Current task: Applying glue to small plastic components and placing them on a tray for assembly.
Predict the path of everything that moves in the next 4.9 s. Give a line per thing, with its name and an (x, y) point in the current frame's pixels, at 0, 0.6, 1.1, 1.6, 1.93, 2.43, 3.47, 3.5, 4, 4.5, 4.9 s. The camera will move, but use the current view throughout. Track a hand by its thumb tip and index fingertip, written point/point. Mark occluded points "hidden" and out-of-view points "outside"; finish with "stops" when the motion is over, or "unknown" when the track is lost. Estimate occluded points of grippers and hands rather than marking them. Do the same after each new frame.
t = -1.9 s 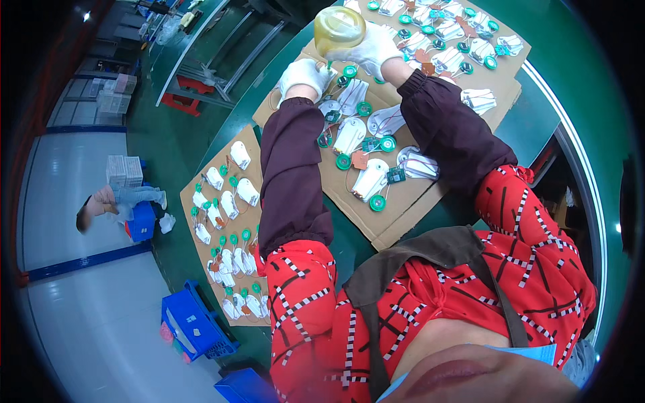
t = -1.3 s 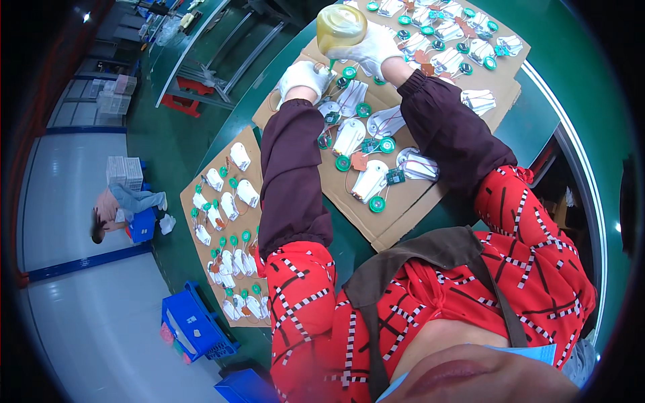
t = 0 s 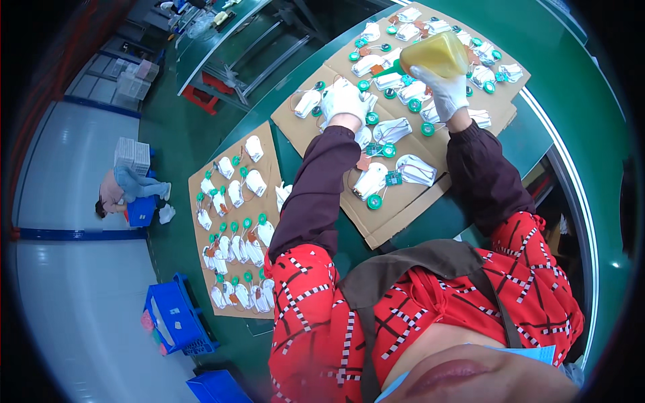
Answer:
yellow glue bottle with green nozzle: (431, 56) (428, 61) (432, 56) (430, 52) (433, 55) (432, 54) (404, 75) (401, 75) (394, 82) (400, 78) (404, 71)
left hand: (370, 98)/(353, 95) (370, 98)/(352, 97) (367, 100)/(362, 91) (366, 95)/(353, 88) (367, 99)/(354, 98) (356, 98)/(350, 95) (373, 100)/(354, 97) stops
right hand: (412, 66)/(420, 56) (407, 74)/(417, 58) (409, 69)/(419, 55) (410, 64)/(419, 50) (412, 65)/(421, 51) (411, 67)/(421, 53) (384, 91)/(392, 73) (384, 92)/(392, 74) (380, 99)/(387, 75) (383, 97)/(393, 72) (384, 91)/(394, 73)

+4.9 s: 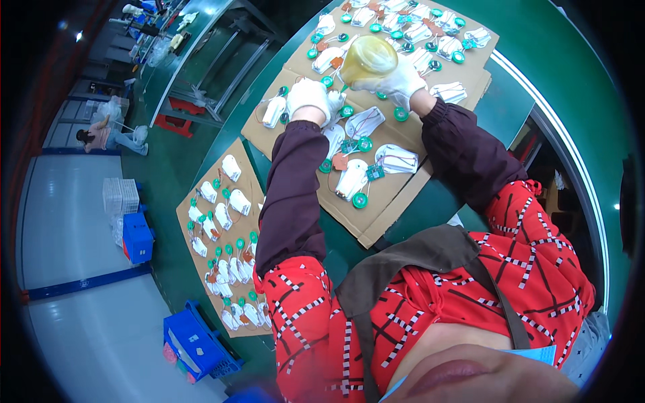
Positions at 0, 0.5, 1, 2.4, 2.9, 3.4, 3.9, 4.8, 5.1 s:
yellow glue bottle with green nozzle: (368, 61) (370, 68) (366, 67) (373, 52) (375, 56) (368, 64) (372, 59) (436, 13) (429, 23)
left hand: (343, 98)/(320, 98) (345, 101)/(324, 102) (345, 100)/(323, 102) (343, 93)/(324, 93) (343, 99)/(326, 100) (342, 98)/(327, 99) (344, 98)/(323, 102) (355, 107)/(349, 100) (373, 124)/(359, 124)
right hand: (351, 87)/(359, 66) (353, 91)/(357, 64) (352, 89)/(357, 65) (357, 74)/(361, 52) (357, 76)/(364, 57) (351, 89)/(360, 67) (353, 81)/(360, 60) (439, 14)/(418, 6) (432, 22)/(413, 13)

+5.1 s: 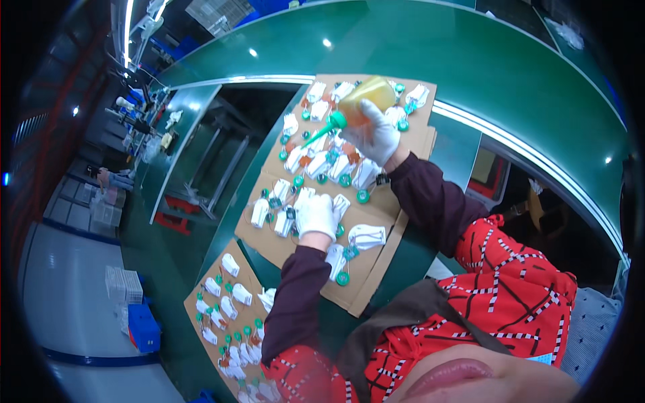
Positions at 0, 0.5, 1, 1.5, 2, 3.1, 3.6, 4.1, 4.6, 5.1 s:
yellow glue bottle with green nozzle: (363, 104) (357, 102) (361, 104) (375, 159) (372, 171) (372, 174) (374, 175) (377, 168) (377, 163) (393, 148)
left hand: (340, 206)/(329, 209) (330, 208)/(328, 204) (335, 208)/(330, 209) (326, 188)/(319, 185) (343, 194)/(323, 186) (344, 198)/(330, 199) (343, 199)/(330, 198) (347, 201)/(329, 199) (345, 200)/(329, 197) (337, 199)/(327, 195)
right hand: (364, 103)/(349, 98) (358, 101)/(344, 97) (362, 105)/(348, 97) (362, 185)/(362, 158) (358, 194)/(358, 165) (360, 194)/(362, 164) (361, 197)/(360, 168) (361, 193)/(362, 162) (362, 188)/(364, 159) (374, 165)/(381, 139)

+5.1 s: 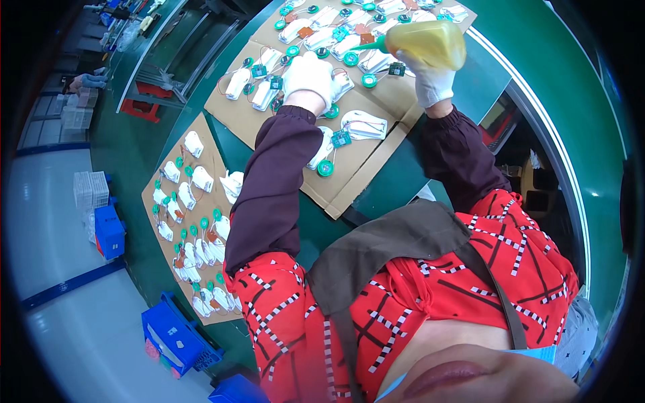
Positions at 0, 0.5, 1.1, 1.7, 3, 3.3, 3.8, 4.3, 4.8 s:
yellow glue bottle with green nozzle: (423, 45) (436, 36) (436, 35) (437, 42) (432, 64) (409, 70) (390, 75) (395, 78) (403, 82)
white plastic component with wired board and green speaker: (364, 125) (364, 125) (371, 125) (366, 102) (357, 111) (353, 117) (350, 123) stops
left hand: (338, 83)/(326, 77) (332, 79)/(321, 59) (363, 129)/(358, 125) (366, 117)/(360, 115) (352, 131)/(351, 129) (347, 136)/(346, 134) (345, 137)/(342, 138) stops
right hand: (396, 55)/(411, 32) (444, 31)/(414, 19) (449, 36)/(419, 23) (454, 36)/(427, 21) (434, 64)/(426, 37) (394, 82)/(399, 42) (372, 100)/(381, 45) (377, 103)/(383, 44) (387, 104)/(390, 55)

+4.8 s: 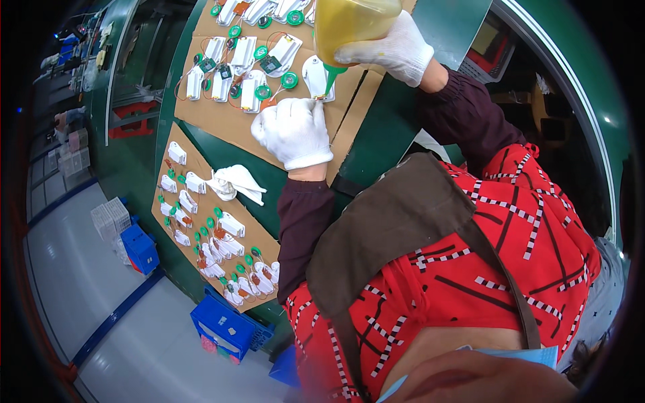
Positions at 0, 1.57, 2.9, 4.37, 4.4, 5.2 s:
yellow glue bottle with green nozzle: (353, 26) (527, 23) (552, 62) (546, 57) (546, 57) (539, 43)
white plastic component with wired board and green speaker: (319, 79) (311, 107) stops
left hand: (317, 102)/(312, 106) (444, 81)/(441, 71) (404, 43)/(402, 36) (422, 42)/(415, 34) (422, 42)/(415, 34) (466, 52)/(467, 43)
right hand: (338, 59)/outside (549, 41)/(521, 18) (559, 62)/(538, 43) (552, 55)/(531, 37) (551, 55)/(531, 36) (550, 48)/(534, 31)

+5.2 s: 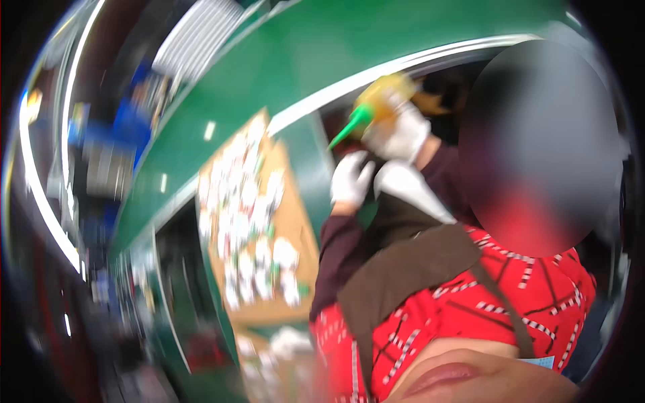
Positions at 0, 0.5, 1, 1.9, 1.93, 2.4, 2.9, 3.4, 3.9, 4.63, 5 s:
yellow glue bottle with green nozzle: (381, 101) (295, 130) (275, 65) (312, 53) (312, 54) (342, 97) (335, 162) (339, 157) (341, 158) (309, 209) (324, 200)
white plastic component with wired board and green speaker: (275, 188) (275, 188) (275, 188) (275, 188) (275, 188) (329, 213) (334, 235) (328, 231) (331, 227) (331, 243) (332, 235)
left hand: (371, 166)/(365, 157) (353, 246)/(346, 239) (341, 233)/(339, 232) (370, 268)/(359, 264) (370, 270)/(359, 266) (340, 230)/(326, 230) (337, 256)/(332, 253) (326, 253)/(327, 252) (340, 251)/(333, 255) (332, 270)/(328, 270) (328, 271)/(322, 269)
right hand: (387, 91)/(370, 97) (289, 126)/(283, 136) (273, 68)/(268, 67) (308, 49)/(302, 55) (310, 49)/(303, 55) (350, 83)/(320, 102) (341, 145)/(318, 171) (345, 144)/(317, 168) (345, 142)/(323, 167) (311, 197)/(296, 212) (327, 220)/(309, 199)

